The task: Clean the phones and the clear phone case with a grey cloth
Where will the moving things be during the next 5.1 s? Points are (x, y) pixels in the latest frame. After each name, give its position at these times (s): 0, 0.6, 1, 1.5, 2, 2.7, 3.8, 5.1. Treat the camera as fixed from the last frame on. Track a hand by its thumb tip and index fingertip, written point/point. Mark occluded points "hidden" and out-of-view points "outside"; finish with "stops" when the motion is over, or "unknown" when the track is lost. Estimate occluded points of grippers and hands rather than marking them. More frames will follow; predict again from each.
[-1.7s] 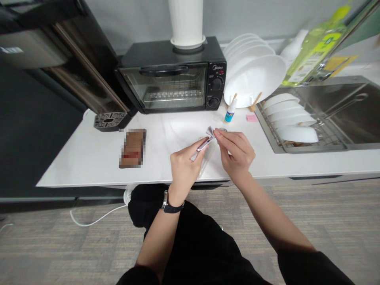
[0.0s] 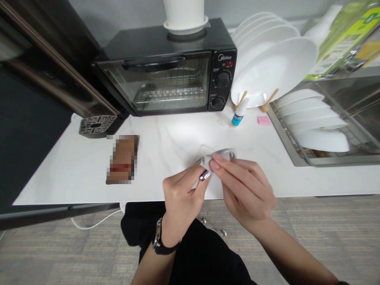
lilac smartphone: (204, 176) (202, 169) (212, 163) (202, 167) (204, 165) (202, 166) (202, 167) (202, 169)
grey cleaning cloth: (216, 158) (219, 164) (253, 164) (239, 153) (186, 176) (212, 152) (219, 148) (216, 152)
left hand: (207, 169)/(210, 176) (212, 167)/(214, 162) (200, 165)/(203, 163) (192, 176)/(194, 177) (186, 177)/(189, 188) (193, 175)/(194, 175) (192, 178)/(196, 175) (193, 180)/(198, 176)
right hand: (221, 173)/(214, 163) (222, 164)/(207, 159) (240, 162)/(236, 157) (227, 152)/(224, 146) (194, 188)/(173, 184) (218, 162)/(203, 152) (226, 156)/(213, 147) (221, 160)/(211, 153)

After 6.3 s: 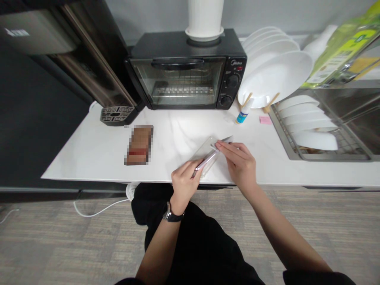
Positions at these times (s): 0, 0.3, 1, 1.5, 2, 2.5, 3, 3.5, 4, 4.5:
grey cleaning cloth: (220, 143) (227, 138) (200, 162) (222, 140) (195, 162) (223, 139) (195, 162) (220, 142) (205, 154) (204, 154)
left hand: (202, 164)/(206, 161) (202, 164)/(205, 162) (198, 164)/(200, 177) (202, 163)/(204, 162) (194, 165)/(199, 178) (202, 164)/(204, 163) (194, 165)/(196, 177) (202, 163)/(204, 163) (201, 163)/(201, 168) (202, 163)/(201, 168)
right hand: (224, 152)/(215, 143) (231, 144)/(221, 136) (207, 171)/(198, 162) (226, 148)/(215, 140) (201, 176)/(190, 165) (227, 147)/(215, 140) (202, 176)/(188, 170) (225, 150)/(213, 143) (213, 163)/(203, 151) (214, 162)/(204, 152)

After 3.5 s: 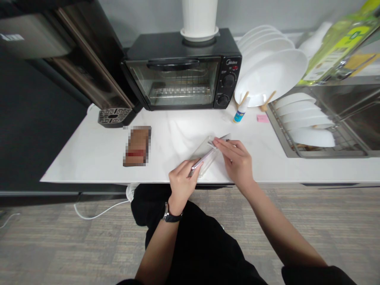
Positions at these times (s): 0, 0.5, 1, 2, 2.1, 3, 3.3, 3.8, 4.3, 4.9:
lilac smartphone: (206, 155) (208, 151) (209, 152) (209, 152) (209, 151) (208, 152) (206, 154) (200, 150) (204, 157) (205, 155)
grey cleaning cloth: (217, 142) (202, 153) (201, 154) (195, 160) (201, 154) (193, 162) (236, 135) (242, 138) (215, 145) (217, 139)
left hand: (200, 163)/(202, 162) (199, 163)/(199, 168) (199, 162)/(199, 168) (196, 163)/(199, 175) (199, 163)/(200, 168) (194, 164)/(194, 175) (198, 161)/(200, 163) (204, 150)/(203, 149) (211, 152)/(213, 160) (213, 150)/(213, 151)
right hand: (222, 150)/(210, 142) (211, 163)/(200, 150) (211, 162)/(201, 151) (205, 168)/(193, 157) (210, 163)/(197, 153) (203, 171)/(191, 160) (237, 139)/(228, 132) (240, 139)/(239, 132) (224, 157)/(209, 146) (228, 149)/(215, 137)

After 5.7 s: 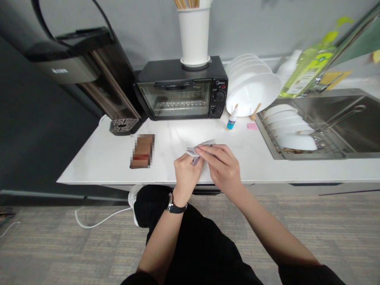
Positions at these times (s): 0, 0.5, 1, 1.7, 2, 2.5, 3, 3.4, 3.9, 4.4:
grey cleaning cloth: (199, 148) (206, 141) (197, 149) (202, 145) (197, 150) (207, 142) (196, 151) (206, 142) (196, 151) (205, 145)
left hand: (200, 153)/(199, 167) (206, 152)/(206, 153) (198, 155)/(199, 168) (202, 153)/(202, 164) (198, 155)/(198, 168) (206, 152)/(206, 155) (200, 153)/(199, 167) (205, 152)/(204, 157) (198, 156)/(196, 170) (204, 152)/(202, 162)
right hand: (208, 157)/(195, 147) (215, 149)/(202, 140) (205, 161)/(194, 149) (210, 156)/(198, 142) (205, 161)/(192, 150) (216, 151)/(205, 139) (203, 163)/(190, 153) (215, 150)/(203, 141) (203, 162)/(192, 150) (213, 151)/(201, 143)

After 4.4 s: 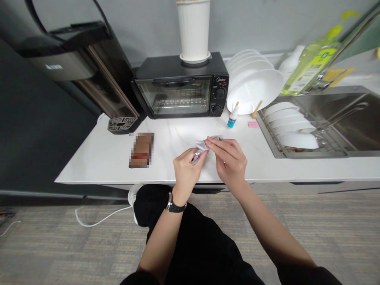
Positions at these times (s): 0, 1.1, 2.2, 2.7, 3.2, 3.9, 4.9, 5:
lilac smartphone: (198, 156) (199, 152) (198, 153) (195, 157) (198, 152) (200, 147) (196, 141) (196, 141)
grey cleaning cloth: (205, 143) (208, 138) (205, 140) (195, 146) (206, 139) (211, 132) (213, 152) (209, 156)
left hand: (205, 151)/(202, 161) (205, 150)/(204, 155) (205, 149)/(204, 153) (199, 152)/(196, 166) (206, 148)/(205, 153) (204, 148)/(202, 156) unknown
right hand: (214, 150)/(202, 142) (218, 146)/(206, 136) (218, 145)/(204, 134) (204, 157)/(190, 145) (218, 145)/(203, 135) (219, 143)/(205, 135) (209, 151)/(203, 144) (207, 153)/(197, 147)

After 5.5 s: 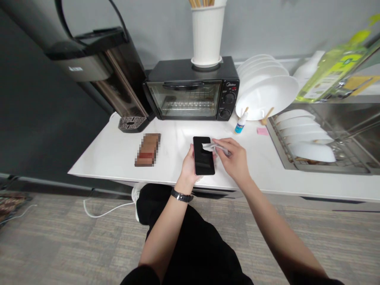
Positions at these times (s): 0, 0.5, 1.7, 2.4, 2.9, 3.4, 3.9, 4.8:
grey cleaning cloth: (214, 147) (195, 153) (197, 151) (209, 146) (198, 145) (201, 167) (205, 142) (205, 166)
right hand: (217, 147)/(210, 141) (202, 154)/(191, 153) (203, 156)/(193, 154) (215, 152)/(204, 149) (202, 148)/(192, 145) (209, 173)/(194, 169) (209, 146)/(200, 143) (212, 172)/(199, 169)

